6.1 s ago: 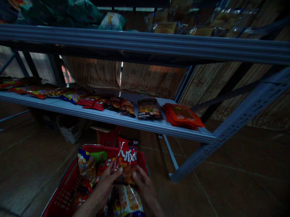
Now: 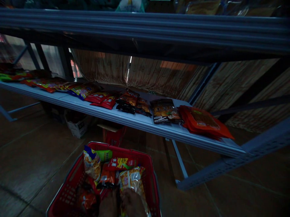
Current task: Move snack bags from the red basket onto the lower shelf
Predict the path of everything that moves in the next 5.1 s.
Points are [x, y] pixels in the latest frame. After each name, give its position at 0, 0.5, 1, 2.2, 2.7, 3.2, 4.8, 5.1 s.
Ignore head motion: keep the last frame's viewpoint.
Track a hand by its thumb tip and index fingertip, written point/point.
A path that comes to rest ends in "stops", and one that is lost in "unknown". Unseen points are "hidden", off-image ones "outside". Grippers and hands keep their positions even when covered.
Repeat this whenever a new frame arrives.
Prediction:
dark brown potato slices bag: hidden [127, 199] [125, 188] [119, 186] [124, 186] [129, 190] [130, 180] [128, 177]
left hand: [117, 204]/[116, 191] [119, 201]/[123, 191] [119, 195]/[123, 195] [114, 162]/[115, 163] [117, 162]/[117, 163] [126, 162]/[126, 164] [123, 153]/[126, 154] [122, 152]/[125, 155]
right hand: [125, 196]/[120, 196] [131, 181]/[121, 191] [131, 191]/[129, 177] [129, 192]/[126, 180] [136, 181]/[133, 171] [138, 169]/[135, 163] [142, 169]/[140, 176] [141, 171]/[139, 173]

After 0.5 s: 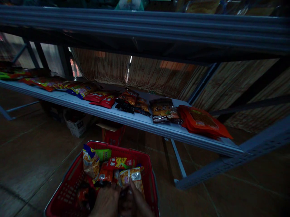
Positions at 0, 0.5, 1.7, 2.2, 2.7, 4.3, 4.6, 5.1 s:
dark brown potato slices bag: [126, 198] [124, 187] [119, 184] [124, 185] [128, 189] [129, 179] [128, 176] [132, 174]
left hand: [118, 199]/[122, 190] [119, 194]/[122, 194] [114, 161]/[114, 162] [116, 160]/[116, 162] [125, 161]/[125, 163] [123, 152]/[126, 153] stops
right hand: [130, 179]/[120, 189] [130, 189]/[128, 176] [128, 191]/[126, 179] [136, 179]/[133, 170] [137, 168]/[135, 162] [142, 168]/[139, 175] [140, 170]/[138, 172] [143, 170]/[140, 172]

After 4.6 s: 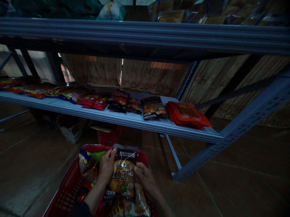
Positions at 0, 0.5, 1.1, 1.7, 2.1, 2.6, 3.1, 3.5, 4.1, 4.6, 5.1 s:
dark brown potato slices bag: [123, 172] [127, 171] [128, 161] [132, 158] [129, 162] [127, 162] [118, 161] [128, 173] [126, 181] [127, 189] [127, 187]
left hand: [116, 149]/[119, 153] [118, 149]/[120, 151] [117, 162]/[119, 165] [124, 167]/[123, 169] [122, 183]/[124, 175] [127, 172]/[122, 158] unknown
right hand: [134, 166]/[133, 168] [137, 165]/[135, 168] [135, 168]/[132, 167] [140, 168]/[136, 168] [138, 170]/[134, 170] [135, 168]/[130, 163] [119, 195]/[119, 171] [139, 165]/[136, 162] [137, 165]/[134, 161] [139, 161]/[136, 160] [137, 162]/[136, 162]

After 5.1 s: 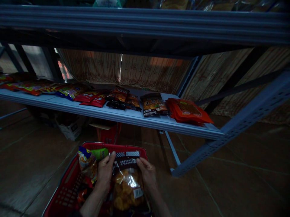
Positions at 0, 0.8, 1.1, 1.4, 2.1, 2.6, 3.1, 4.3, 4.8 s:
dark brown potato slices bag: [127, 184] [121, 161] [120, 159] [119, 158] [120, 158] [131, 161] [130, 163] [156, 102] [157, 100]
left hand: [116, 153]/[119, 155] [115, 153]/[116, 154] [113, 152]/[115, 155] [112, 152]/[114, 154] [114, 153]/[117, 157] [122, 164]/[130, 163] [120, 170]/[119, 160] [147, 111]/[143, 108] [155, 100]/[149, 96]
right hand: [137, 159]/[136, 159] [135, 174]/[136, 173] [135, 169]/[135, 163] [131, 171]/[134, 156] [129, 174]/[129, 159] [133, 179]/[134, 158] [136, 176]/[134, 160] [165, 110]/[166, 102] [162, 100]/[167, 95]

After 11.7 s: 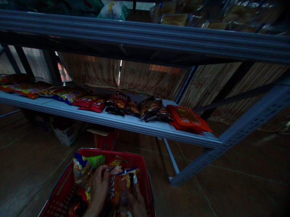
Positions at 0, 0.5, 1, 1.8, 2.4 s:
orange snack bag with white lettering: [119, 189] [117, 182] [114, 186] [112, 188] [118, 196]
left hand: [107, 170]/[108, 169] [109, 170]/[107, 168] [108, 169]/[108, 166] [107, 162]/[107, 164] [119, 172]/[121, 169]

